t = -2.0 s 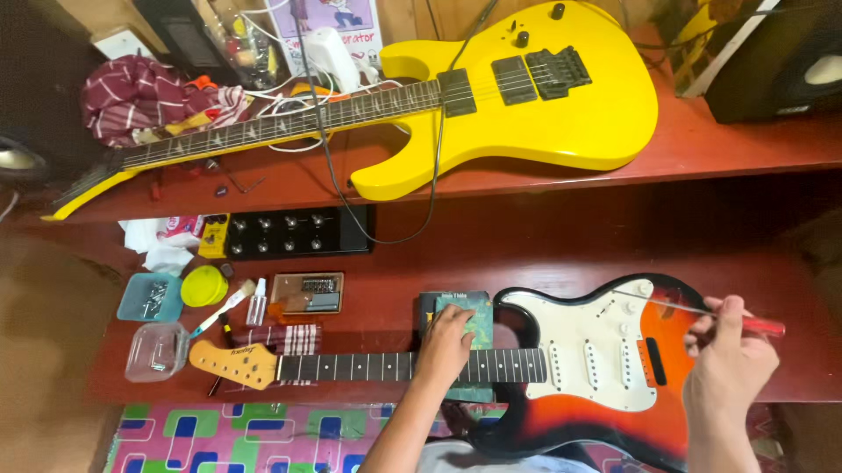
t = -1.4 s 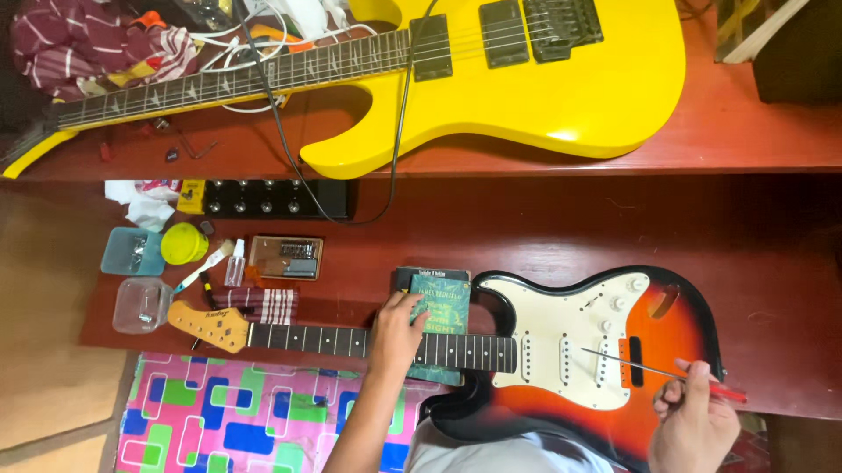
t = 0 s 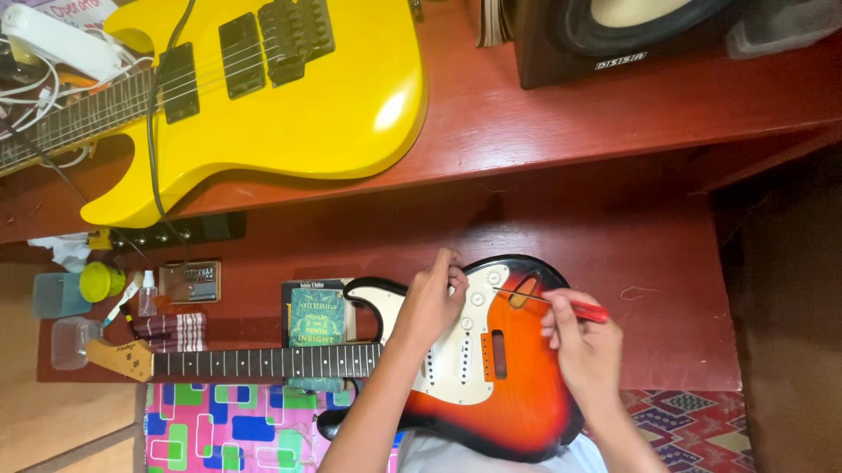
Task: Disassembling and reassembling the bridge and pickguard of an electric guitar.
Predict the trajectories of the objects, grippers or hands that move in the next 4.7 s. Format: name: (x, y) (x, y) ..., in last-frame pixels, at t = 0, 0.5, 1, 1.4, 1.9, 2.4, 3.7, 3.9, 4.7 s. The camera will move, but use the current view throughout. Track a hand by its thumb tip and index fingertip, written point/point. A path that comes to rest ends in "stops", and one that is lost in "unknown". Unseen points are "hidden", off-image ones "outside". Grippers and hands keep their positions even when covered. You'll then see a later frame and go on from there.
red-handled screwdriver: (553, 302) (504, 294) (494, 293) (487, 286) (493, 288) (469, 292) (456, 284) (454, 281) (465, 273)
left hand: (461, 287)/(462, 267) (456, 287)/(454, 270) (454, 287)/(450, 268) (451, 295)/(448, 277) (447, 295)/(444, 278) (468, 313)/(467, 289) (469, 291)/(470, 279) (463, 289)/(472, 277) (457, 290)/(461, 296)
right hand: (559, 300)/(544, 298) (499, 293)/(496, 293) (488, 289)/(489, 292) (485, 275)/(482, 289) (495, 276)/(490, 288) (475, 286)/(478, 297) (467, 294)/(478, 292) (468, 293)/(476, 286) (457, 285)/(489, 285)

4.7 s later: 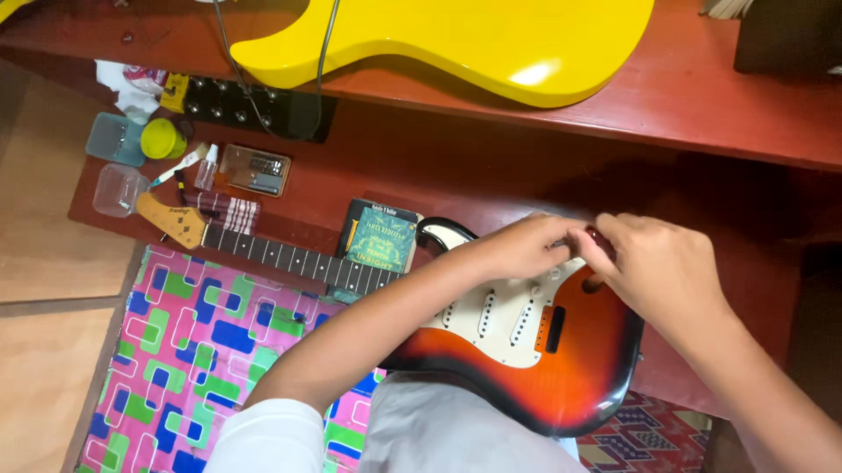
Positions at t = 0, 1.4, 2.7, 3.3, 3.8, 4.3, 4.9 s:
red-handled screwdriver: (587, 236) (499, 311) (536, 308) (523, 304) (512, 301) (514, 276) (514, 300)
left hand: (567, 252)/(571, 258) (431, 292)/(445, 276) (459, 330)/(468, 284) (472, 321)/(477, 288) (482, 311)/(489, 277) (511, 285)/(523, 277) (434, 274)/(449, 271)
right hand: (579, 244)/(610, 255) (501, 319)/(493, 294) (548, 299)/(538, 302) (528, 299)/(525, 303) (508, 291)/(513, 294) (522, 309)/(532, 267) (537, 296)/(536, 297)

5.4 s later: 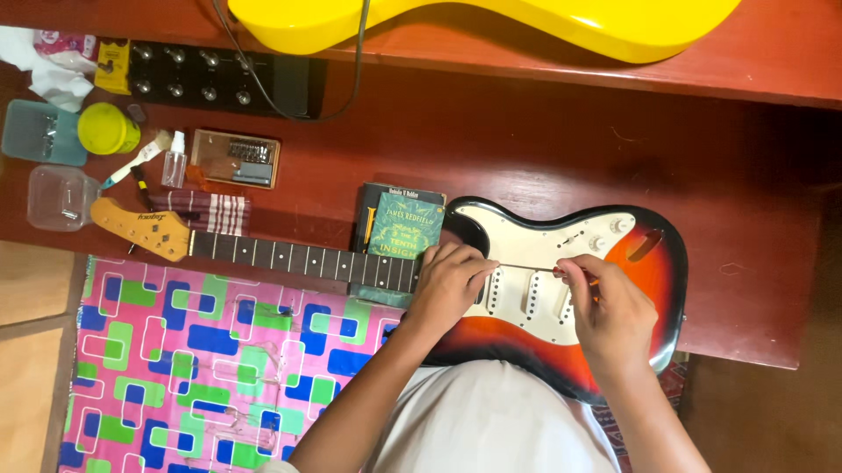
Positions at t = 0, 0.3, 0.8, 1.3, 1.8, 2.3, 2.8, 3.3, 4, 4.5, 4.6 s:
red-handled screwdriver: (546, 269) (541, 269) (532, 271) (532, 271) (531, 269) (533, 270) (539, 261) (575, 316) (575, 316) (574, 372) (555, 373)
left hand: (490, 272)/(493, 270) (491, 267)/(493, 268) (482, 277)/(496, 270) (479, 280)/(501, 265) (492, 289)/(502, 262) (533, 275)/(540, 251) (529, 282)/(544, 241) (489, 317)/(497, 266) (502, 319)/(499, 274) (502, 389)/(496, 349) (511, 404)/(505, 360)
right hand: (565, 261)/(568, 262) (557, 263)/(563, 263) (546, 270)/(553, 270) (545, 272)/(550, 271) (537, 266)/(542, 264) (528, 274)/(539, 268) (534, 270)/(541, 266) (557, 319)/(572, 311) (566, 330)/(573, 307) (566, 392)/(568, 363) (551, 392)/(544, 367)

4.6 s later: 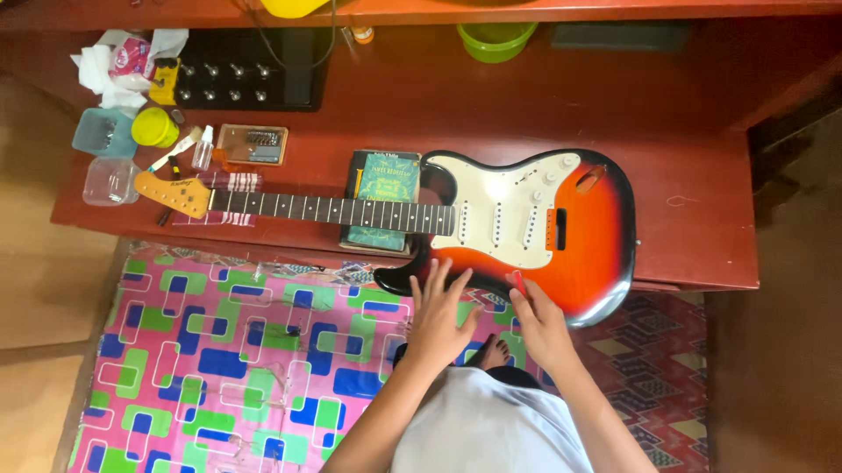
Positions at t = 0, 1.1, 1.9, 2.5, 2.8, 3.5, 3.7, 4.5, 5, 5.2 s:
red-handled screwdriver: (518, 282) (331, 163) (308, 162) stops
chrome guitar bridge: (263, 138) (263, 138) (263, 138) (263, 138) (260, 133) (239, 125) (200, 110) (484, 304) (555, 215) (556, 208)
left hand: (480, 310)/(472, 271) (309, 176)/(322, 173) (289, 173)/(296, 174) (218, 161)/(227, 158) (218, 157)/(232, 137) (213, 132)/(216, 117) (181, 117)/(190, 112) (488, 297)/(476, 303) (546, 238)/(545, 217) (546, 235)/(544, 219)
right hand: (512, 290)/(508, 277) (358, 249)/(358, 244) (271, 209)/(272, 209) (252, 158)/(270, 145) (248, 148)/(269, 138) (246, 138)/(266, 123) (207, 115)/(221, 106) (489, 326)/(501, 308) (561, 228)/(566, 225) (559, 226)/(568, 225)

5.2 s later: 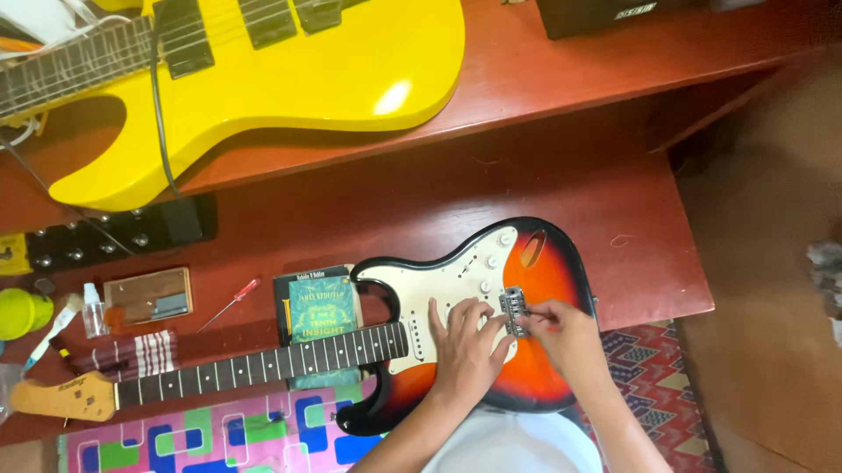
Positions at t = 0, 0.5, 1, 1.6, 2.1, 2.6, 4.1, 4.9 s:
left hand: (511, 337)/(505, 320) (511, 336)/(503, 321) (515, 357)/(510, 335) (273, 443)/(264, 423) outside outside outside outside
right hand: (522, 318)/(530, 309) (519, 324)/(524, 302) (520, 321)/(518, 295) (292, 440)/(290, 407) outside outside (23, 394)/(16, 389) outside/(5, 382)

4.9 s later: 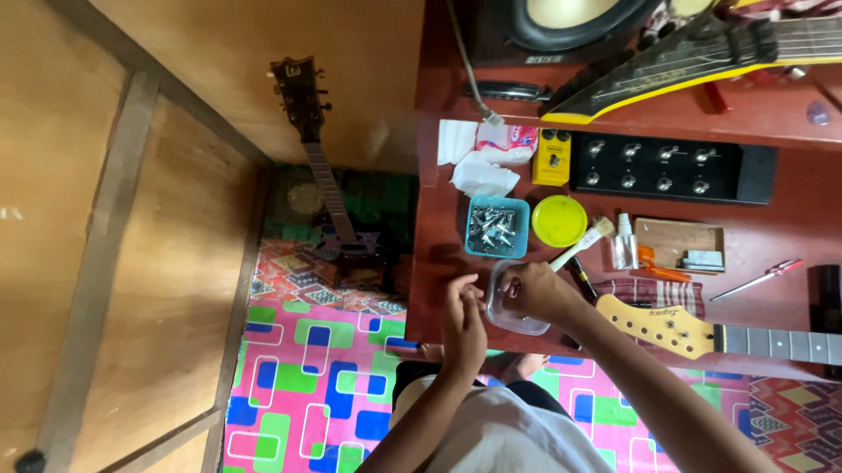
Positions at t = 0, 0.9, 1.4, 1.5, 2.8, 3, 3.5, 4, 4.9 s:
bunch of bridge screws: (510, 289) (524, 312) (499, 319) (496, 320) (723, 392) hidden hidden hidden outside
left hand: (470, 294)/(477, 279) (505, 258)/(532, 265) (475, 273)/(489, 281) (464, 275)/(472, 297) (729, 345)/(779, 352) outside outside outside (773, 280)/(766, 263)
right hand: (496, 300)/(504, 288) (533, 314)/(516, 313) (513, 330)/(522, 324) (522, 319)/(517, 314) (723, 414)/(726, 420) outside outside outside outside

